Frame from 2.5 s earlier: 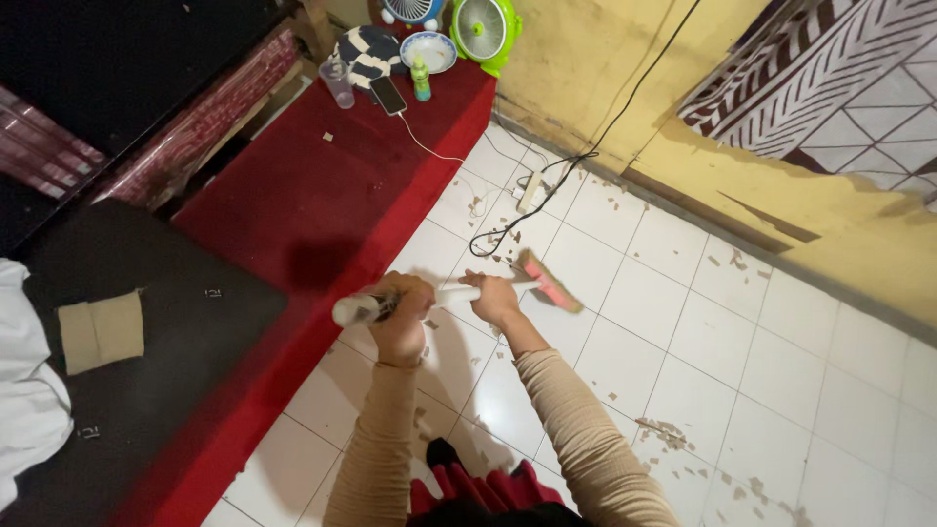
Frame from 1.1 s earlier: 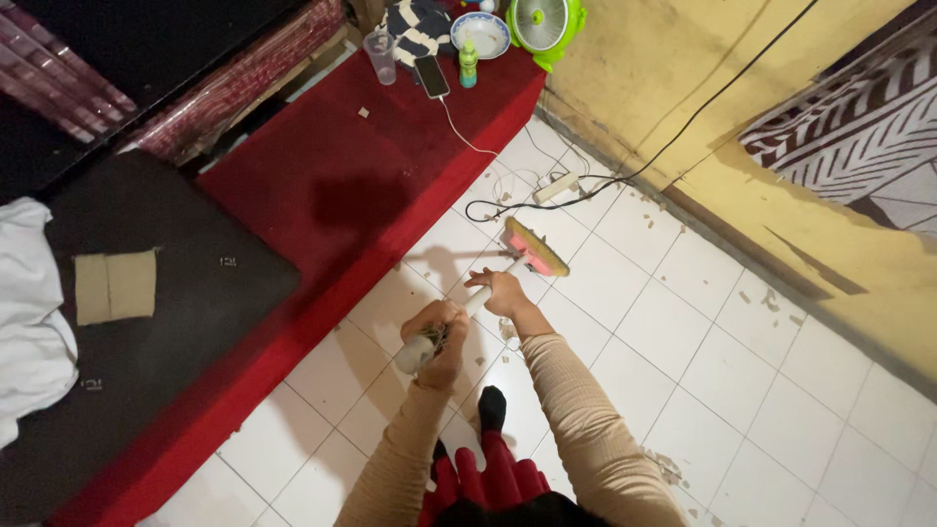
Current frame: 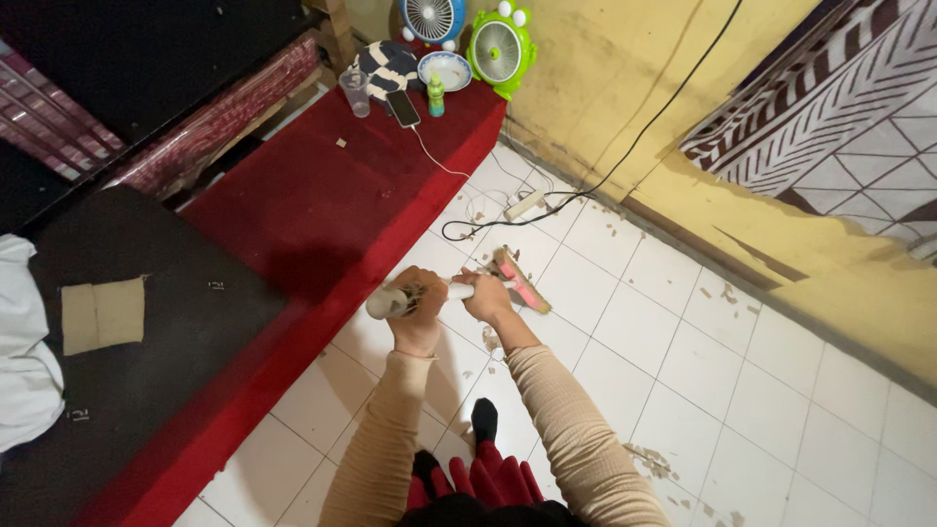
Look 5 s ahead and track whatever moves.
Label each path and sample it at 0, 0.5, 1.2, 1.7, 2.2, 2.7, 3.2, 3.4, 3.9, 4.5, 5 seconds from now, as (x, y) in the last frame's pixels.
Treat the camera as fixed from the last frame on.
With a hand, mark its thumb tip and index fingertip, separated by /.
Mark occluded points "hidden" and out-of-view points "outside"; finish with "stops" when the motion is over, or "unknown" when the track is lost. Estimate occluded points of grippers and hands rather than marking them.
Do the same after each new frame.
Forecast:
broom with white handle and pink head: (461, 291) (477, 293) (486, 306) (497, 329) (524, 376) (525, 395) (524, 388) (514, 388) (487, 389) (470, 404) (445, 404)
left hand: (445, 283)/(432, 296) (458, 290)/(451, 298) (475, 307)/(466, 317) (485, 329)/(482, 336) (527, 391)/(519, 403) (521, 408)/(514, 425) (524, 400)/(515, 410) (508, 401)/(503, 413) (477, 407)/(468, 421) (458, 425)/(448, 438) (421, 425)/(403, 441)
right hand: (464, 295)/(454, 280) (481, 307)/(474, 287) (486, 318)/(482, 293) (493, 336)/(485, 310) (516, 376)/(502, 347) (517, 390)/(506, 366) (523, 379)/(511, 366) (508, 380)/(498, 369) (484, 377)/(475, 367) (470, 394)/(464, 372) (455, 396)/(454, 373)

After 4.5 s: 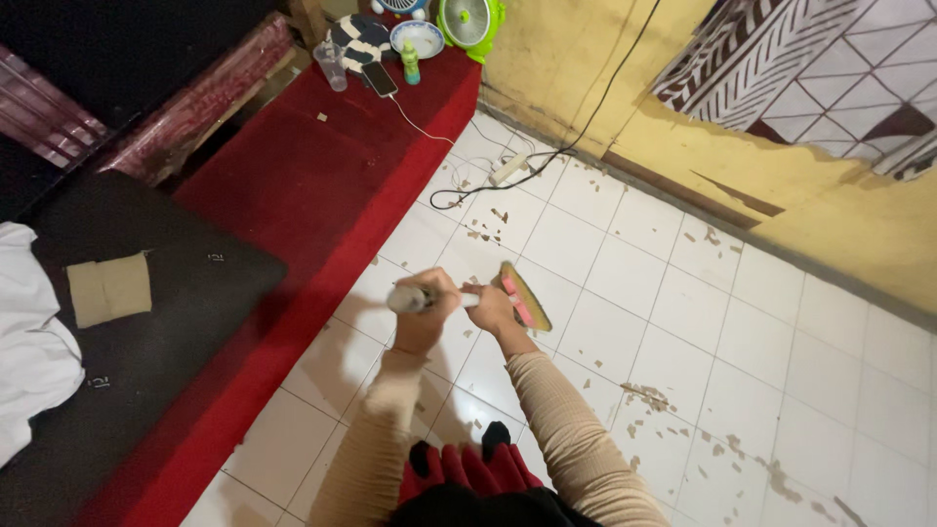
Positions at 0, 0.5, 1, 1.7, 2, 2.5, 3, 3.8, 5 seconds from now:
broom with white handle and pink head: (467, 300) (443, 296) (483, 232) (454, 197) (405, 190) (366, 171) (418, 130) (396, 158) (442, 246)
left hand: (456, 293)/(447, 304) (422, 282)/(407, 295) (473, 217)/(466, 225) (436, 171)/(425, 180) (376, 156)/(364, 164) (310, 115)/(301, 121) (383, 85)/(368, 93) (364, 123)/(352, 128) (429, 245)/(422, 258)
right hand: (467, 307)/(460, 289) (454, 307)/(450, 287) (482, 245)/(475, 236) (458, 220)/(452, 211) (415, 214)/(412, 207) (391, 203)/(387, 193) (434, 162)/(430, 155) (413, 187)/(405, 178) (450, 260)/(437, 248)

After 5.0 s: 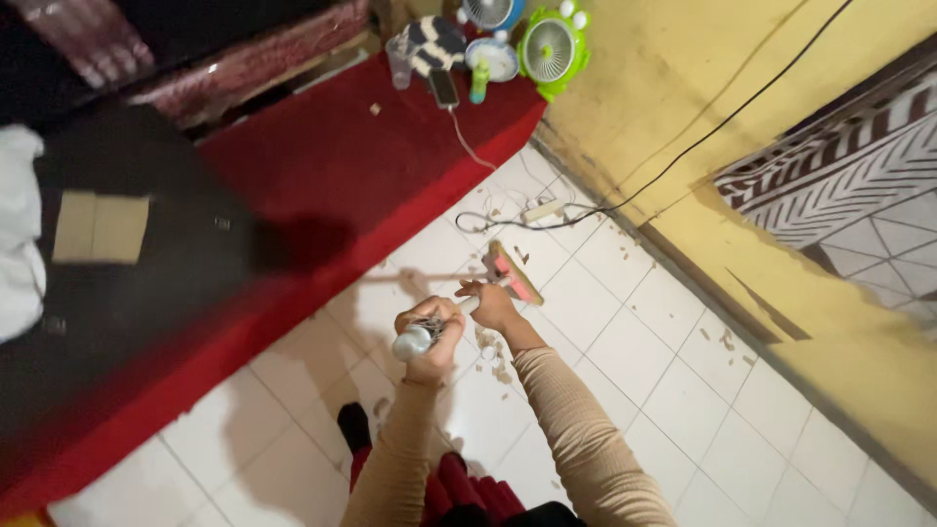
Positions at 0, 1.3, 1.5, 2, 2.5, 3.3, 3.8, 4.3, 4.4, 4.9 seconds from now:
broom with white handle and pink head: (467, 306) (471, 462) (495, 442) (538, 450) outside outside (542, 485) (506, 415) (494, 419) (390, 436)
left hand: (458, 318)/(447, 331) outside (492, 510)/(489, 516) (561, 510)/(558, 524) outside outside outside (526, 473)/(524, 478) (507, 474)/(506, 478) (373, 490)/(371, 508)
right hand: (468, 312)/(457, 295) (483, 440)/(455, 421) (503, 422)/(479, 404) (520, 425)/(504, 413) (522, 484)/(508, 474) outside (520, 440)/(503, 439) (494, 392)/(476, 382) (489, 393)/(466, 386) (390, 416)/(380, 396)

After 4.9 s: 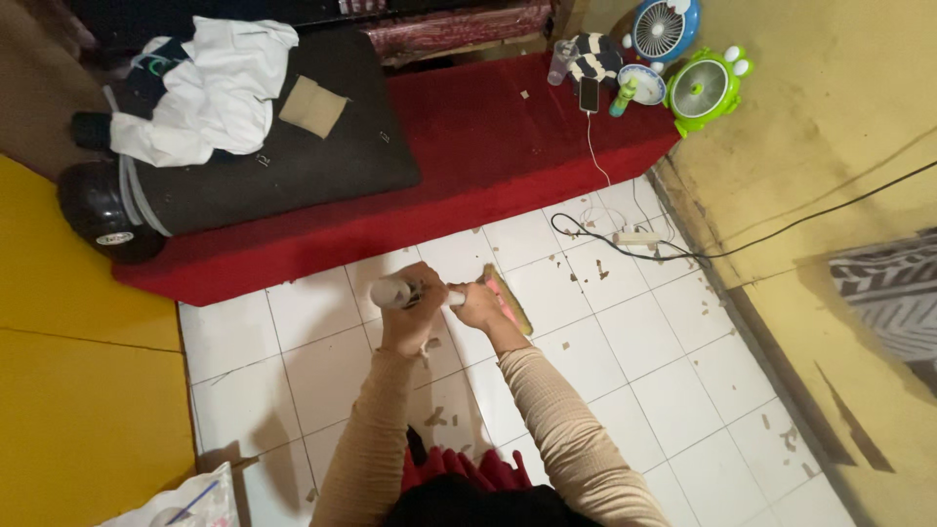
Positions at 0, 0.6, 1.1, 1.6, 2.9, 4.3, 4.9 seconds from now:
broom with white handle and pink head: (454, 297) (456, 246) (509, 224) (478, 228) (459, 371) (496, 415) (518, 386)
left hand: (442, 290)/(437, 298) (438, 223)/(432, 231) (508, 205)/(501, 203) (468, 207)/(466, 211) (452, 391)/(452, 403) (476, 450)/(465, 477) (518, 413)/(518, 421)
right hand: (450, 305)/(448, 288) (461, 264)/(457, 253) (502, 239)/(495, 229) (477, 244)/(470, 235) (449, 376)/(444, 357) (499, 397)/(489, 376) (509, 371)/(500, 360)

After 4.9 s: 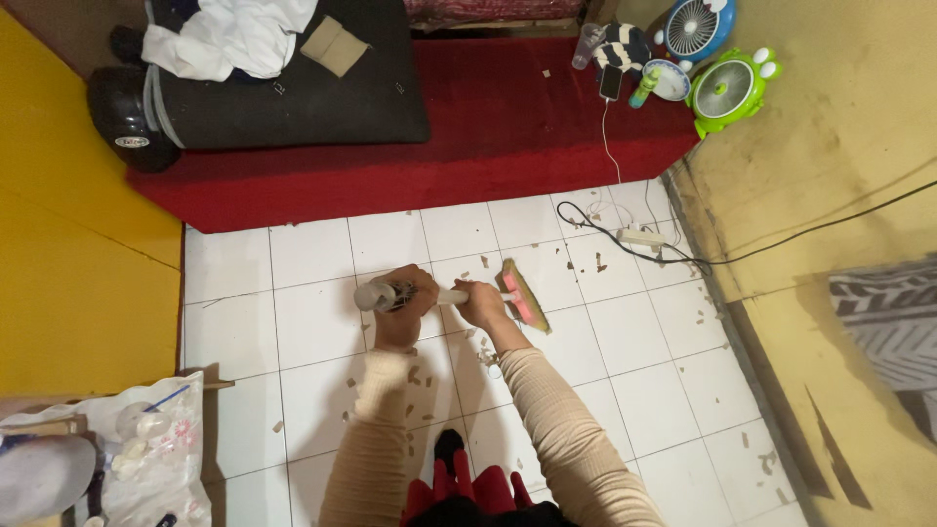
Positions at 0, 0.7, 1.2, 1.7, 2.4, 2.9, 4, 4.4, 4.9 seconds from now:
broom with white handle and pink head: (454, 296) (377, 311) (368, 315) (421, 333) (407, 392) (357, 431) (425, 400) (396, 450) (356, 487)
left hand: (431, 292)/(429, 298) (339, 299)/(322, 310) (323, 316)/(305, 326) (398, 335)/(378, 354) (382, 411)/(360, 432) (318, 461)/(291, 484) (404, 417)/(383, 440) (371, 483)/(345, 510) outside
right hand: (459, 298)/(452, 287) (390, 314)/(392, 300) (380, 320)/(383, 310) (429, 332)/(427, 323) (413, 377)/(412, 367) (373, 411)/(371, 399) (432, 389)/(428, 381) (403, 432)/(401, 420) (373, 463)/(376, 450)

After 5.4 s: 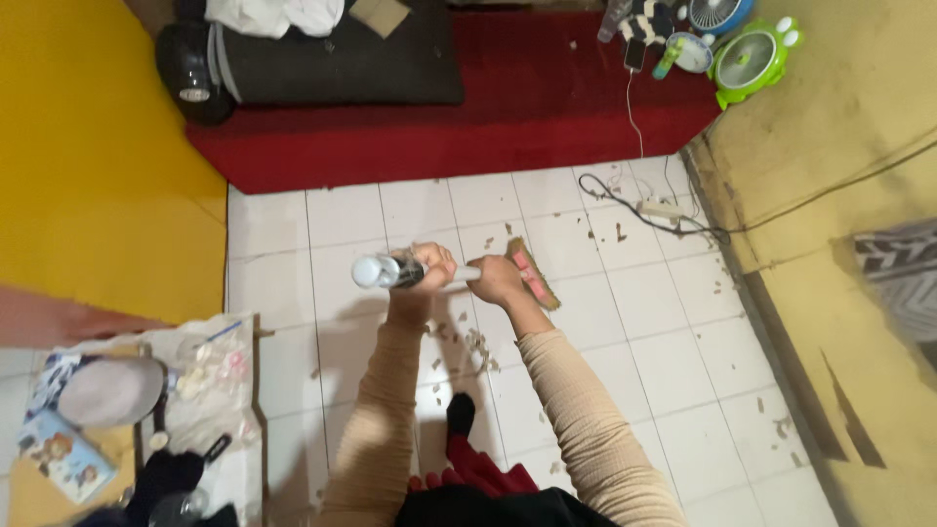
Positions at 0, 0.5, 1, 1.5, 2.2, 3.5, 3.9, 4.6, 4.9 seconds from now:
broom with white handle and pink head: (466, 274) (484, 234) (440, 240) (370, 239) (415, 274) (461, 404) (476, 400) (385, 444) (381, 448)
left hand: (451, 264)/(434, 280) (476, 223)/(473, 230) (425, 224)/(420, 232) (341, 208)/(322, 221) (398, 263)/(387, 280) (440, 433)/(426, 462) (468, 425)/(454, 446) (351, 460)/(336, 492) (338, 470)/(318, 500)
right hand: (471, 278)/(469, 277) (483, 244)/(478, 239) (441, 253)/(438, 242) (382, 259)/(384, 255) (413, 277)/(416, 276) (467, 386)/(461, 380) (471, 386)/(466, 368) (394, 435)/(402, 429) (398, 436)/(396, 431)

